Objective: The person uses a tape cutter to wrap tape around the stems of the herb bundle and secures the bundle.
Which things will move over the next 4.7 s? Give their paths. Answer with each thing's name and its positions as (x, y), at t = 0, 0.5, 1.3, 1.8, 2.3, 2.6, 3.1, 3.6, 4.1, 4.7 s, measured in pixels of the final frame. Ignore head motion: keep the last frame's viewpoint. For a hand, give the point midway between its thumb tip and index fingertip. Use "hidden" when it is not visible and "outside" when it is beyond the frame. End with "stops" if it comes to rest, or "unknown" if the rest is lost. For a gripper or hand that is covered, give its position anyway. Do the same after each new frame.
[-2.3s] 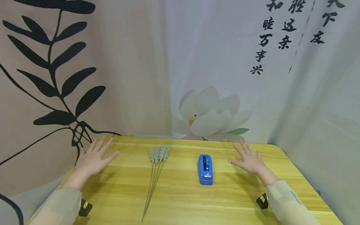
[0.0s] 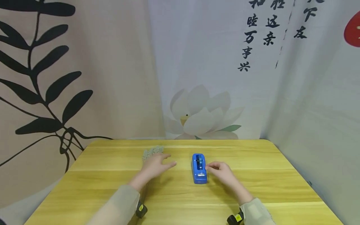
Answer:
left hand: (170, 158) (187, 156) (191, 158) stops
right hand: (202, 167) (199, 172) (197, 172) (197, 172) (197, 171) (196, 171) (196, 171) (197, 172) (197, 176) (198, 181)

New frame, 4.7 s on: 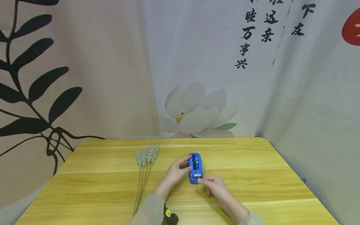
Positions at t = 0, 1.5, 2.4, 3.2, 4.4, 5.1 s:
clear tape strip: (198, 176) (199, 182) (199, 185) (199, 186) (198, 189) (199, 190)
right hand: (195, 182) (196, 192) (197, 196) (199, 199) (198, 205) (198, 207)

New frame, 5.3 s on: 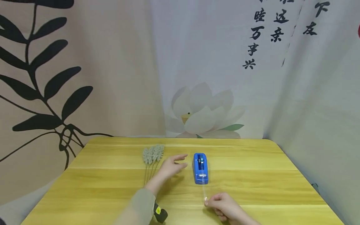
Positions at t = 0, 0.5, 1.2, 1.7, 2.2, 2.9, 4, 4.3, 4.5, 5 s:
grey-green herb bundle: (150, 170) (150, 170) (151, 171) (150, 170) (146, 168) (146, 161) (150, 167) (152, 184) (156, 196) (173, 197)
left hand: (183, 159) (148, 162) (149, 173) (147, 174) (145, 173) (145, 163) (133, 176) (133, 189) (134, 200) (151, 199)
right hand: (203, 207) (203, 207) (204, 207) (204, 207) (204, 206) (204, 207) (204, 204) (202, 200) (203, 197) (203, 192)

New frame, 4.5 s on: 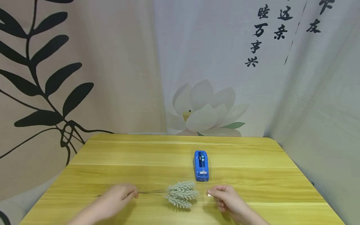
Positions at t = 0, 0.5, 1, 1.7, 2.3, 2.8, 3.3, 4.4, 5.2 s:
grey-green herb bundle: (157, 193) (174, 194) (192, 191) (217, 191) (220, 192) (221, 194) (221, 190) stops
left hand: (136, 196) (153, 196) (170, 195) (192, 194) (197, 196) stops

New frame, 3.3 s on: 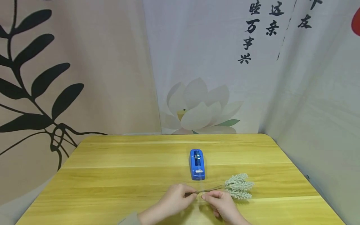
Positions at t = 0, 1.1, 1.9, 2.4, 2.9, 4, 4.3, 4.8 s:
right hand: (198, 196) (198, 193) (200, 189) (197, 192) (195, 190) (209, 187) (205, 184) (207, 197)

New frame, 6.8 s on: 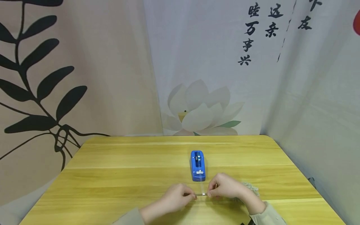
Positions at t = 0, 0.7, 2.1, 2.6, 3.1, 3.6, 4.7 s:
left hand: (193, 198) (193, 199) (191, 197) (190, 197) (190, 195) (192, 197) (192, 189)

